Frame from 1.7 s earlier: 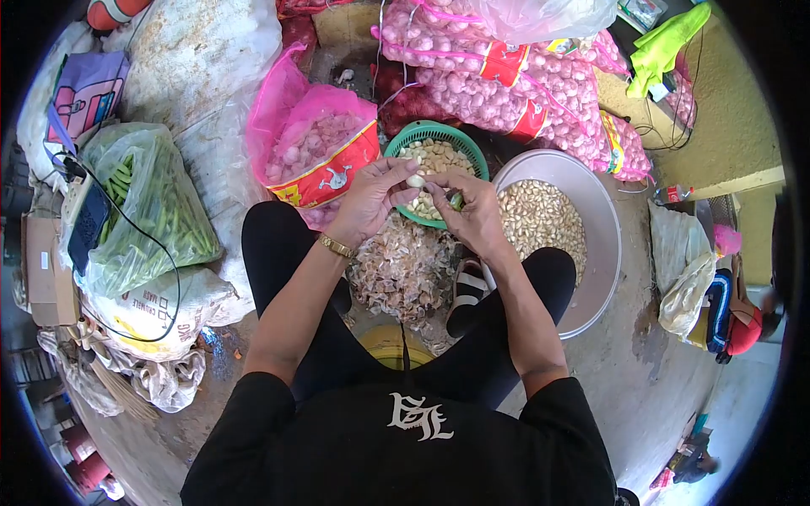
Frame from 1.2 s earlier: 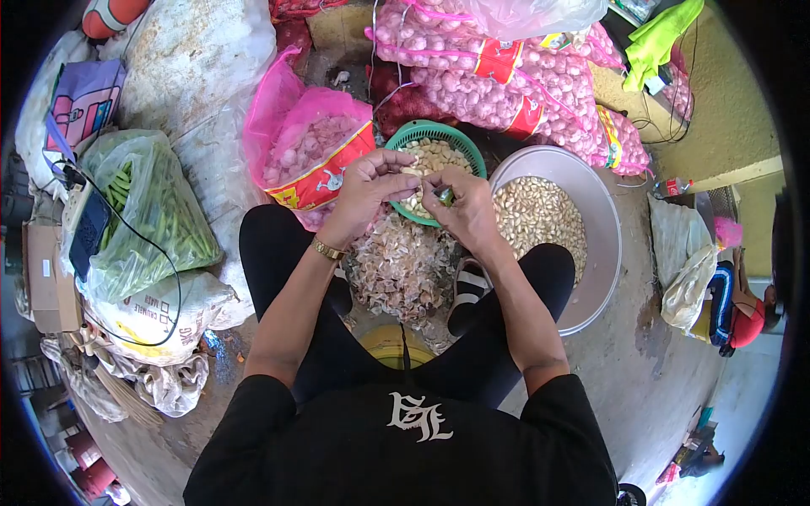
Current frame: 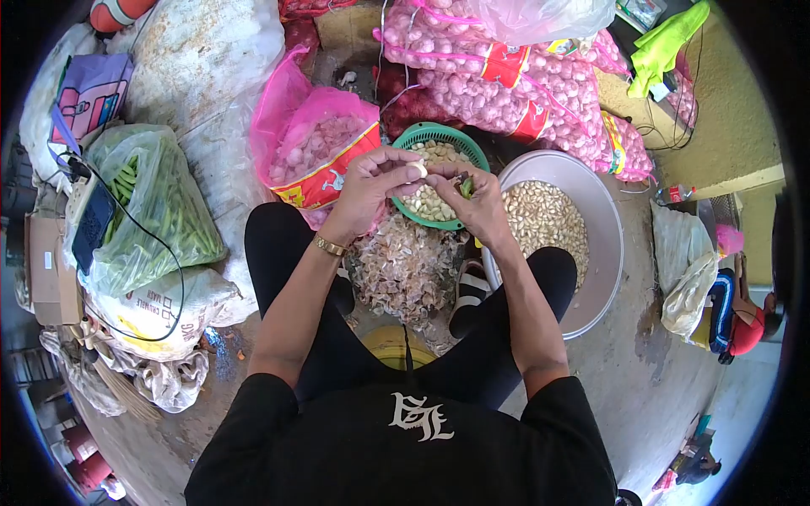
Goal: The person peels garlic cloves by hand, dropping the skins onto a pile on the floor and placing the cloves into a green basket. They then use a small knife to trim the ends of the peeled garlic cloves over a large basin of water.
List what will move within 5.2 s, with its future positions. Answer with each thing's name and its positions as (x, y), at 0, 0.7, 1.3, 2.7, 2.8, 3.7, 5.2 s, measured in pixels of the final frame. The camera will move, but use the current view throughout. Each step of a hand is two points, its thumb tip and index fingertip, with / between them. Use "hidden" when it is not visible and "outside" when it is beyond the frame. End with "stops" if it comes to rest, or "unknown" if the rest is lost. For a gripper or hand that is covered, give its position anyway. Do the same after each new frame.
left hand: (414, 171)/(417, 159) (419, 179)/(418, 166) (424, 185)/(422, 171) (414, 178)/(417, 168) (413, 175)/(420, 165) (411, 166)/(417, 152) (424, 188)/(430, 167)

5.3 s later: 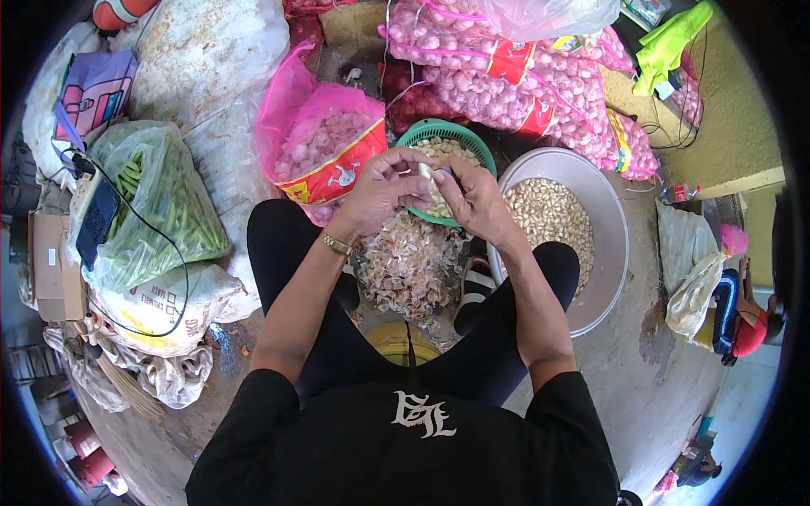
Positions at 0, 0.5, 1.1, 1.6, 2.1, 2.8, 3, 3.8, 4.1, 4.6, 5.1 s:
yellow-green utility knife: (467, 186) (462, 218) (447, 218) (458, 186) (453, 182) (458, 179) (458, 177) (457, 177) (459, 179) (444, 201) (450, 187)
white garlic clove: (425, 171) (397, 150) (395, 153) (415, 166) (414, 163) (414, 160) (411, 158) (414, 163) (407, 159) (392, 147) (412, 166)
left hand: (425, 183)/(431, 166) (387, 154)/(399, 136) (390, 165)/(396, 136) (415, 181)/(415, 156) (411, 177)/(414, 156) (411, 171)/(416, 151) (406, 167)/(414, 148) (405, 166)/(416, 151) (400, 161)/(409, 145) (384, 149)/(390, 141) (408, 168)/(410, 154)
right hand: (435, 178)/(441, 180) (428, 223)/(437, 210) (425, 228)/(420, 214) (426, 180)/(426, 173) (426, 182)/(427, 169) (428, 167)/(426, 167) (428, 166)/(424, 169) (426, 163)/(424, 165) (429, 165)/(427, 169) (420, 207)/(413, 197) (423, 174)/(421, 174)

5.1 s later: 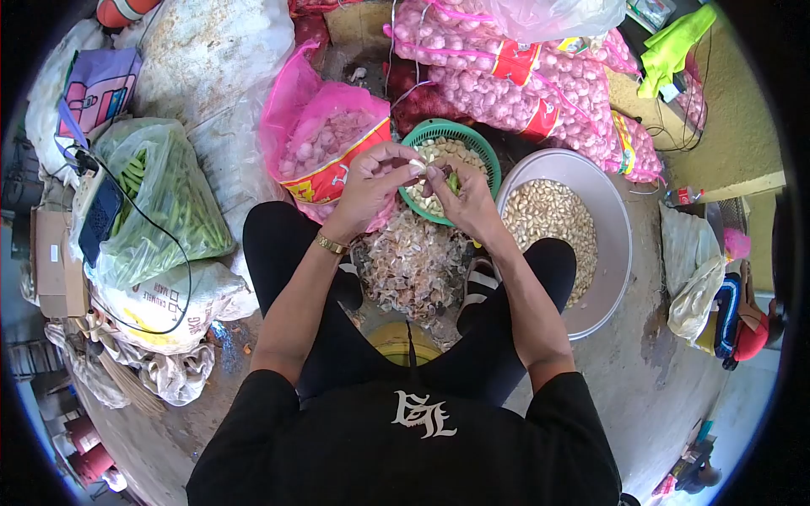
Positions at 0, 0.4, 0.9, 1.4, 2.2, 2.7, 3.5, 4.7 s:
yellow-green utility knife: (456, 187) (458, 191) (483, 191) (505, 201) (506, 212) (490, 234) (610, 333) (552, 286)
white garlic clove: (418, 166) (433, 167) (443, 162) (452, 157) hidden hidden hidden hidden
left hand: (413, 168)/(416, 154) (429, 164)/(427, 167) (464, 169)/(462, 179) (445, 144)/(451, 174) (463, 159)/(450, 142) (463, 180)/(462, 175) (616, 301)/(602, 305) (532, 257)/(533, 256)
right hand: (428, 174)/(426, 175) (438, 190)/(446, 168) (468, 187)/(477, 173) (483, 193)/(485, 193) (489, 185)/(486, 185) (475, 198)/(472, 189) (618, 308)/(610, 291) (554, 276)/(551, 276)

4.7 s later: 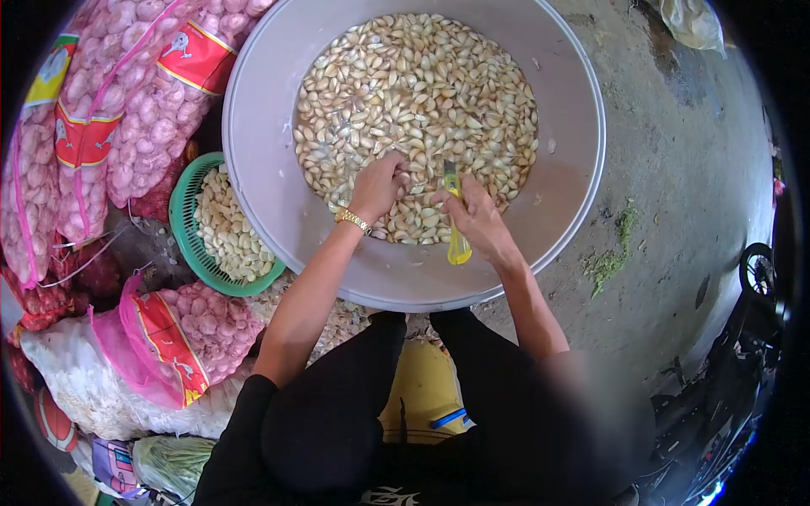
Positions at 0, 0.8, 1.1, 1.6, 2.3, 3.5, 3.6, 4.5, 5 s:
yellow-green utility knife: (454, 209) (476, 123) (474, 138) (415, 61) (386, 93) (420, 152) (407, 160) (527, 137) (525, 137)
handful of unpeeled garlic cloves: hidden hidden (389, 176) (382, 181) (382, 183) (373, 176) (380, 175) (372, 178) (372, 177)
left hand: (399, 179)/(400, 174) (392, 162)/(396, 174) (381, 154)/(398, 157) (373, 147)/(387, 163) (379, 159)/(382, 159) (356, 152)/(371, 153) (366, 150)/(382, 154) (362, 148)/(374, 156) (361, 150)/(375, 156)
right hand: (440, 195)/(442, 187) (474, 131)/(482, 118) (460, 138)/(464, 134) (414, 67)/(413, 58) (381, 103)/(377, 89) (398, 158)/(408, 156) (386, 166)/(400, 162) (524, 152)/(529, 135) (520, 147)/(530, 132)

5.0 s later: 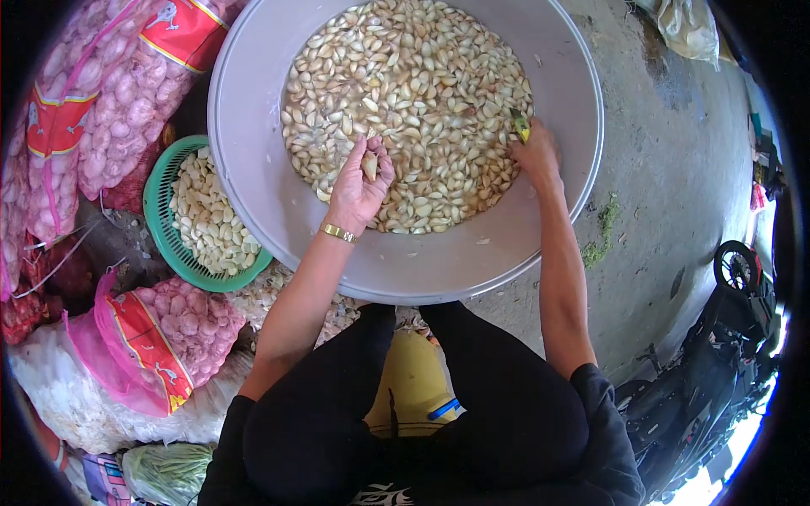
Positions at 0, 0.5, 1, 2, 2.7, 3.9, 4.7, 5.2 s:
yellow-green utility knife: (523, 130) (423, 150) (427, 206) (423, 184) (414, 168) (407, 167) (418, 160) (420, 150)
handful of unpeeled garlic cloves: (370, 164) (385, 161) (346, 154) (317, 154) (323, 148) (315, 145) (318, 142) (323, 149)
left hand: (359, 135)/(373, 142) (376, 134)/(388, 144) (335, 130)/(342, 131) (299, 123)/(314, 136) (303, 124)/(318, 128) (295, 126)/(307, 119) (297, 125)/(315, 116) (309, 121)/(327, 124)
right hand: (517, 140)/(528, 126) (405, 155)/(412, 143) (430, 215)/(425, 195) (416, 190)/(419, 176) (386, 182)/(397, 169) (393, 179)/(394, 169) (401, 171)/(409, 154) (396, 158)/(402, 150)

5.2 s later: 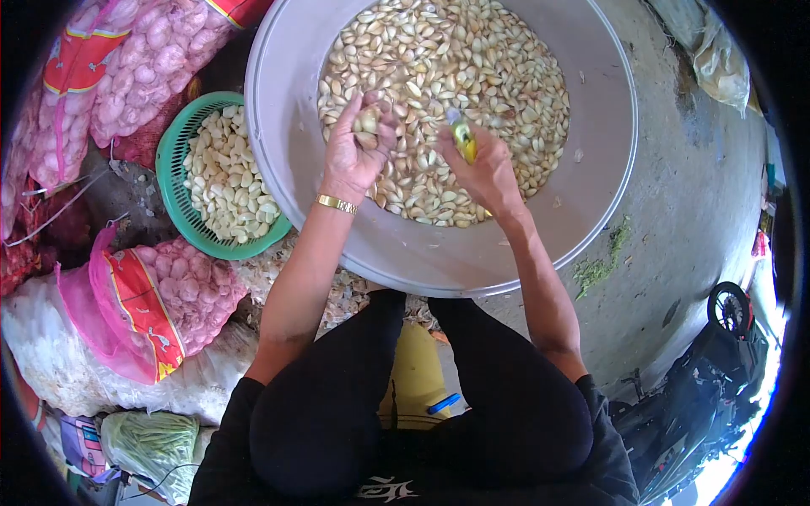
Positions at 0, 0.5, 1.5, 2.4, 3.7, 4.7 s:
yellow-green utility knife: (466, 143) (393, 189) (421, 166) (548, 120) (481, 172) (409, 139)
handful of unpeeled garlic cloves: (366, 125) (328, 132) (386, 142) (348, 138) (402, 172) (367, 176)
left hand: (355, 94)/(374, 100) (308, 102)/(326, 119) (369, 116)/(396, 119) (337, 108)/(348, 113) (382, 145)/(402, 147) (348, 144)/(364, 154)
right hand: (441, 147)/(447, 139) (391, 194)/(395, 184) (409, 171)/(413, 155) (534, 121)/(547, 111) (439, 173)/(439, 157) (413, 144)/(399, 124)

